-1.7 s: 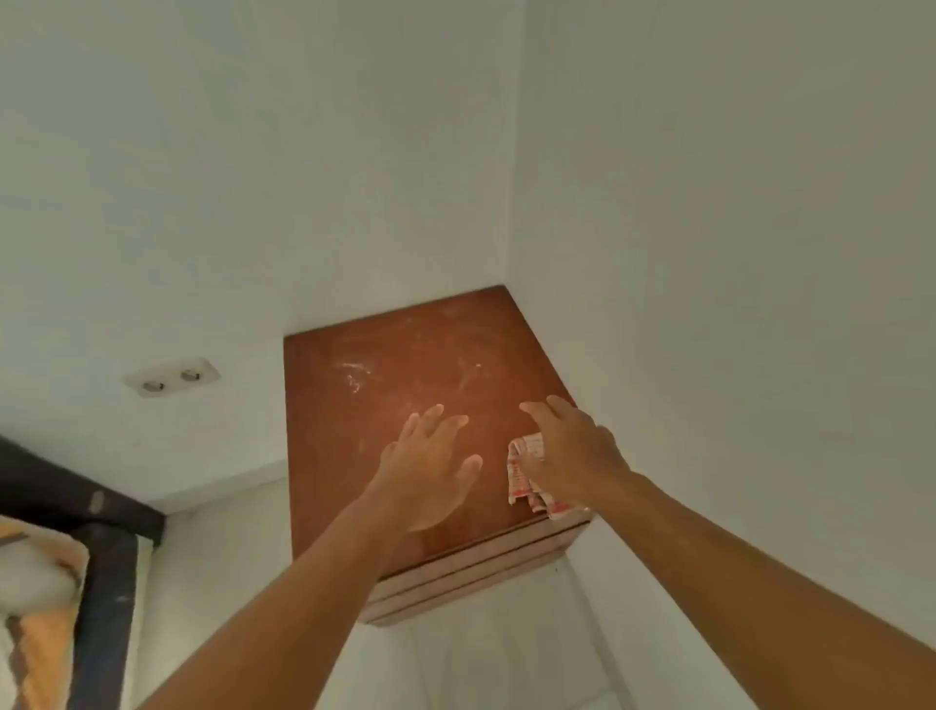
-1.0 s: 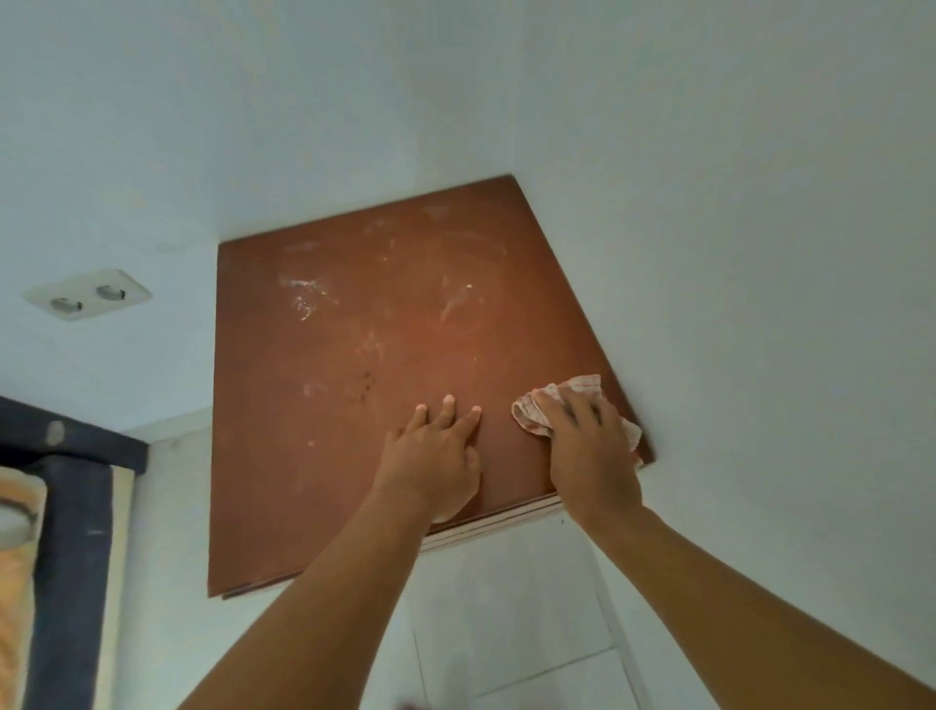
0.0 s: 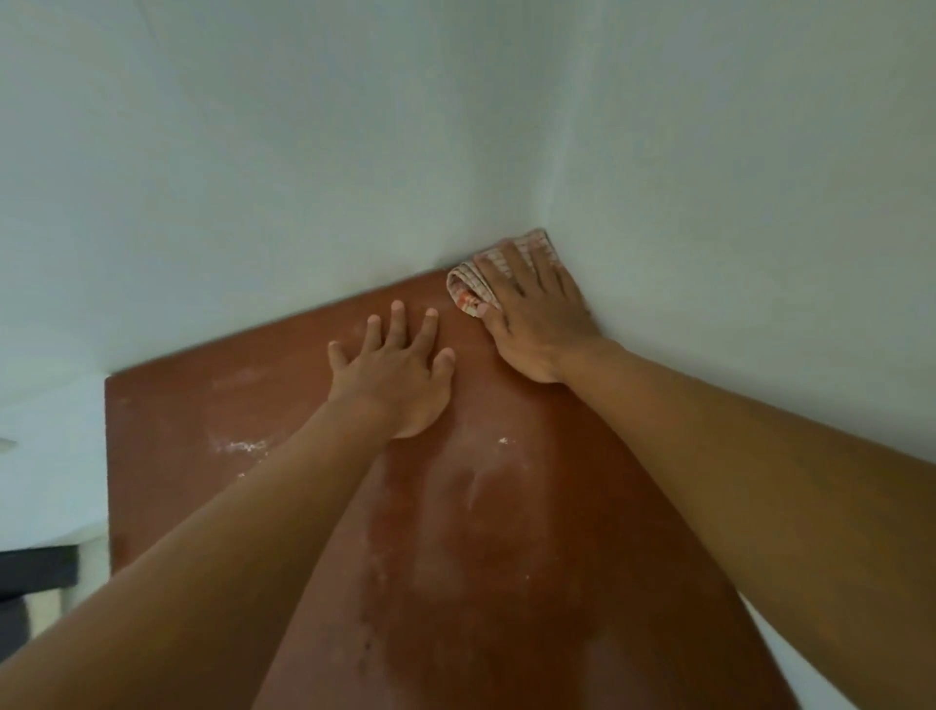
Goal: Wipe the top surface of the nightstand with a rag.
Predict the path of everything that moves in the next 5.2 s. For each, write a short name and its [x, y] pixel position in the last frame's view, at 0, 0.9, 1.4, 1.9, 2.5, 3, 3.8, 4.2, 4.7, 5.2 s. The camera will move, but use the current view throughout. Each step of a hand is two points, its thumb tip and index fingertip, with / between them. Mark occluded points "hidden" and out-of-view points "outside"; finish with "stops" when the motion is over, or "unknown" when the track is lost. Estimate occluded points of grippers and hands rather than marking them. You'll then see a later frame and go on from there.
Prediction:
red and white checked rag: [500, 272] [714, 691] outside [432, 305] [431, 303] [482, 426] outside [516, 687] [362, 339] [397, 334]
left hand: [447, 346]/[431, 305] [536, 600]/[488, 520] [476, 646]/[434, 560] [398, 383]/[378, 338] [375, 352]/[374, 312] [411, 398]/[397, 359] outside/[436, 674] [345, 646]/[341, 559] [266, 372]/[259, 338] [281, 377]/[266, 338]
right hand: [487, 304]/[485, 252] outside/[688, 670] outside [485, 328]/[443, 262] [417, 320]/[418, 270] [467, 452]/[462, 389] outside outside/[511, 645] [333, 331]/[346, 288] [345, 338]/[366, 286]

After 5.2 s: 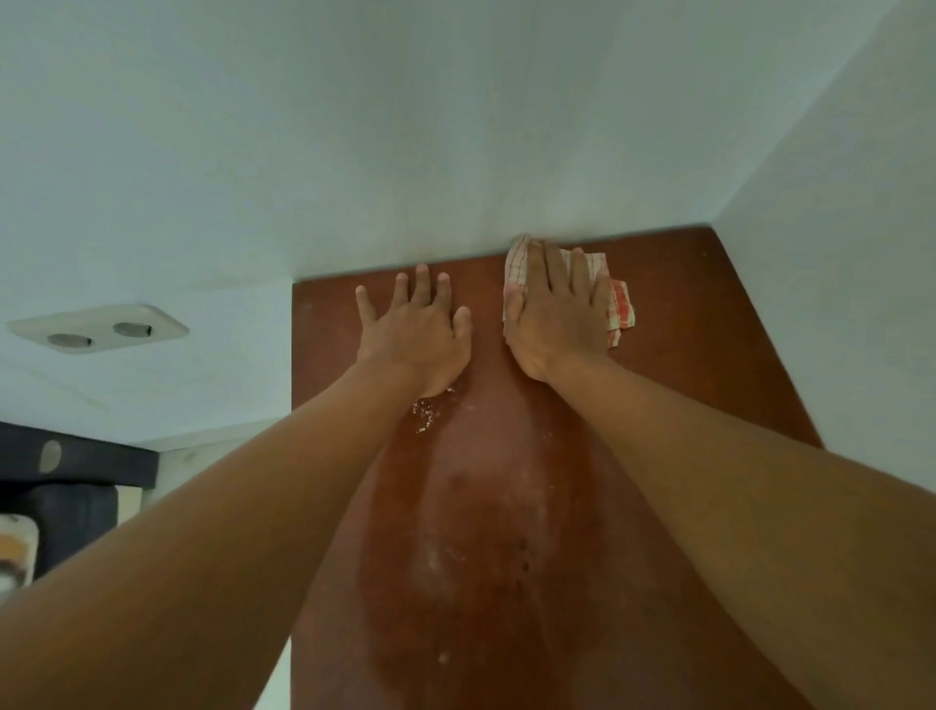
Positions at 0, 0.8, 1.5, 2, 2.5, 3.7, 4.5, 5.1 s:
red and white checked rag: [565, 290] [649, 629] outside [405, 283] [427, 282] outside [531, 676] [369, 296]
left hand: [460, 308]/[439, 272] [455, 601]/[423, 523] outside/[376, 654] [350, 401]/[343, 360] [355, 346]/[339, 307] outside [364, 696]/[331, 589] [307, 364]/[315, 325]
right hand: [518, 284]/[540, 240] [595, 678]/[585, 582] outside [445, 283]/[402, 250] [416, 315]/[405, 270] outside [597, 702]/[533, 626] [367, 333]/[333, 291]

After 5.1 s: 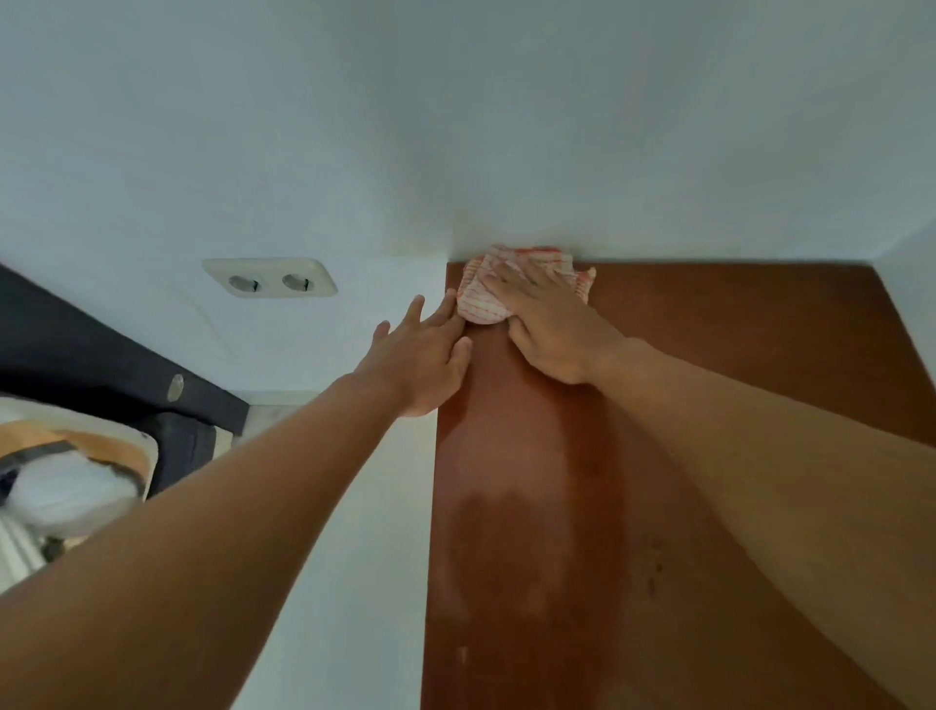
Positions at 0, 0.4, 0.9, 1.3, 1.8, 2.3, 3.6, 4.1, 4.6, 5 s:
red and white checked rag: [521, 283] [521, 288] [554, 532] outside [517, 582] [468, 279] [485, 390] [487, 628] outside outside
left hand: [462, 335]/[465, 301] [468, 340]/[469, 300] [459, 519]/[443, 463] [470, 609]/[446, 535] [397, 522]/[402, 477] [372, 444]/[383, 409] [516, 433]/[478, 366] [519, 704]/[475, 603] outside outside
right hand: [513, 317]/[486, 273] [506, 327]/[485, 277] [546, 606]/[501, 516] outside [582, 610]/[533, 532] [462, 308]/[443, 267] [591, 391]/[579, 341] [642, 666]/[631, 569] outside outside

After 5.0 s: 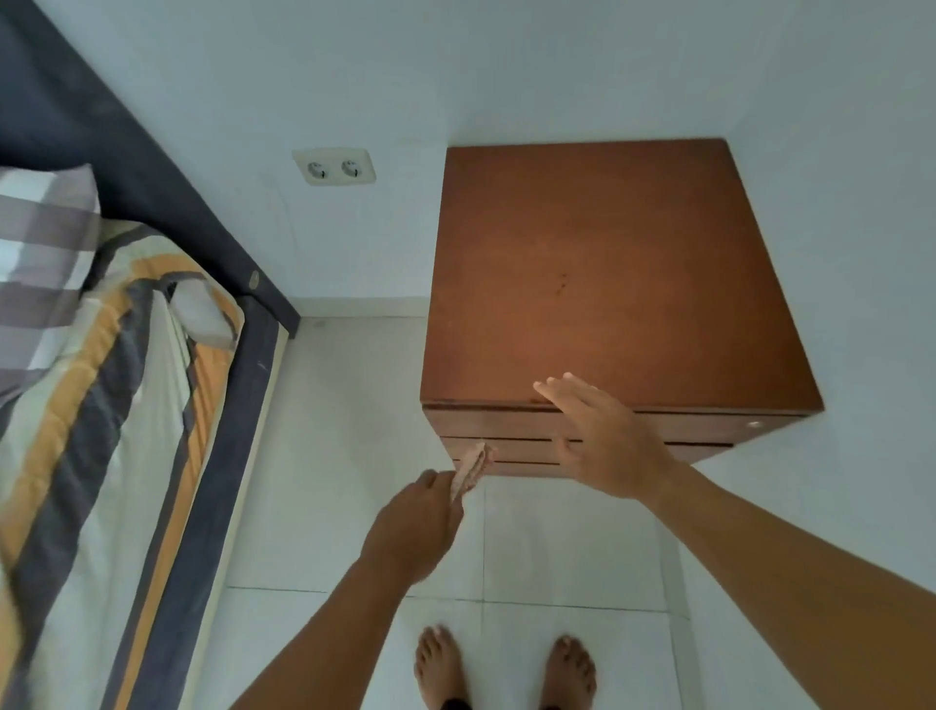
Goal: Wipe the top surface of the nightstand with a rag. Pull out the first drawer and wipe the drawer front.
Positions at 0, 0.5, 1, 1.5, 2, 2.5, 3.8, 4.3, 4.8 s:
red and white checked rag: [471, 470] [545, 394] [570, 376] [575, 402] [571, 458] [575, 460] [578, 445] [747, 448] [781, 447]
wooden drawer with lock: [643, 427] [643, 427] [643, 427] [643, 427] [594, 429] [594, 435] [629, 444] [656, 450] [667, 456]
left hand: [457, 492]/[454, 476] [526, 372]/[513, 362] [505, 379]/[494, 390] [469, 428]/[441, 378] [471, 443]/[451, 382] [458, 425]/[450, 375] [516, 458]/[498, 411] [597, 458]/[569, 412] [595, 462]/[567, 412]
right hand: [555, 433]/[540, 382] [555, 382]/[569, 383] [588, 387]/[575, 379] [571, 437]/[568, 405] [543, 452]/[570, 392] [546, 452]/[571, 390] [557, 479]/[552, 421] [718, 478]/[721, 422] [769, 470]/[774, 424]

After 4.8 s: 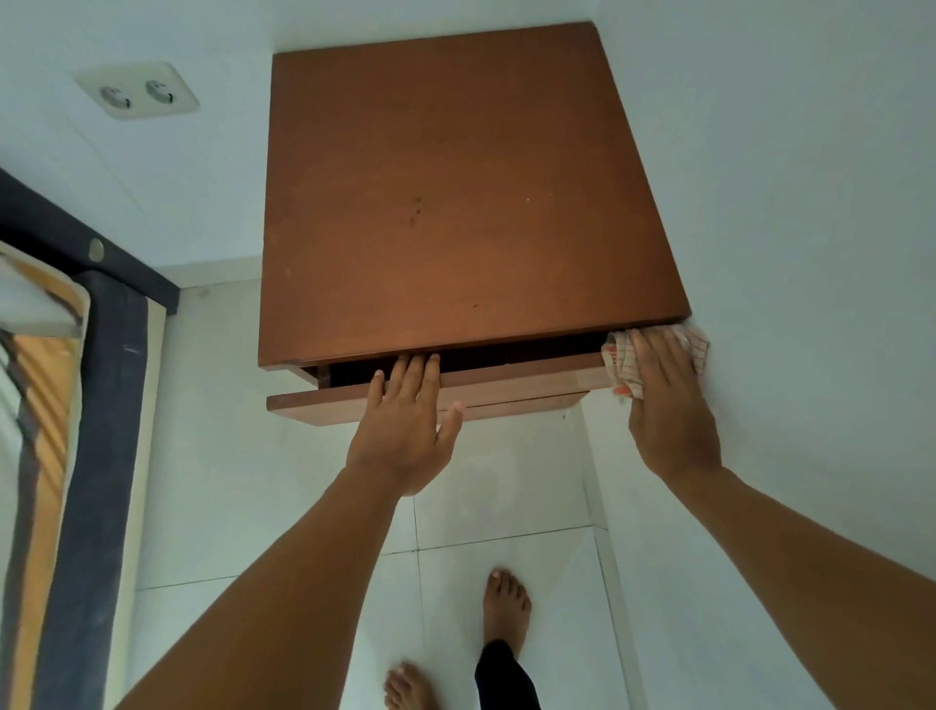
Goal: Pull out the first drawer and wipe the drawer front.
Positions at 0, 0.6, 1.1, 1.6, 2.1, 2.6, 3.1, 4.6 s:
red and white checked rag: [652, 359] [611, 375] [624, 357] [639, 358] [439, 396] [629, 359] [441, 436] [426, 404]
wooden drawer with lock: [494, 391] [470, 412] [470, 423] [465, 427] [483, 427] [470, 427] [482, 428] [482, 417]
left hand: [456, 405]/[433, 354] [357, 427]/[349, 373] [348, 414]/[345, 377] [351, 422]/[335, 381] [338, 425]/[331, 382] [343, 426]/[333, 382] [345, 432]/[334, 383] [360, 437]/[337, 391]
right hand: [643, 384]/[645, 336] [609, 379]/[631, 335] [615, 374]/[640, 336] [636, 369]/[644, 348] [402, 417]/[397, 376] [617, 367]/[627, 332] [434, 446]/[424, 412] [399, 426]/[385, 405]

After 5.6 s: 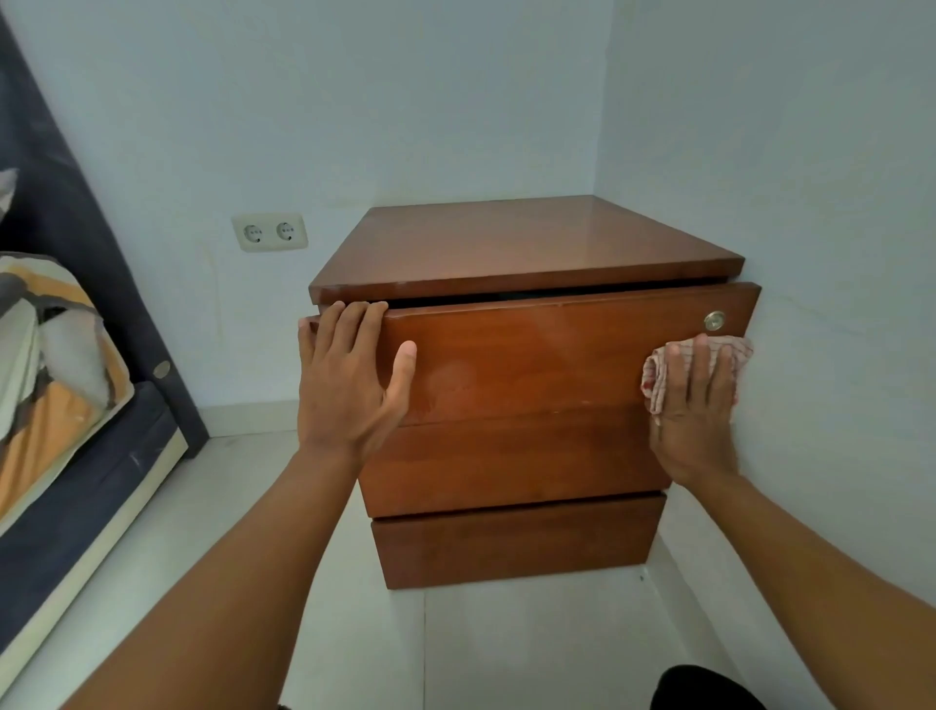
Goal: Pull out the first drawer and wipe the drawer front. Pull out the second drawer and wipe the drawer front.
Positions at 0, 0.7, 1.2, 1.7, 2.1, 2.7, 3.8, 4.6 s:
red and white checked rag: [693, 370] [561, 414] [531, 421] [555, 464] [556, 466] [562, 468] [416, 452] [562, 451]
plain wooden drawer: [521, 461] [521, 461] [521, 461] [521, 454] [522, 455] [528, 471] [530, 493] [530, 493]
left hand: [405, 341]/[382, 306] [427, 416]/[396, 350] [400, 413]/[378, 370] [391, 436]/[365, 414] [396, 440]/[365, 408] [399, 442]/[364, 414] [364, 437]/[371, 440] [425, 449]/[414, 427]
right hand: [663, 405]/[681, 341] [530, 411]/[558, 331] [522, 411]/[541, 361] [542, 442]/[557, 396] [544, 447]/[556, 396] [550, 454]/[559, 395] [408, 467]/[381, 417] [538, 467]/[540, 425]

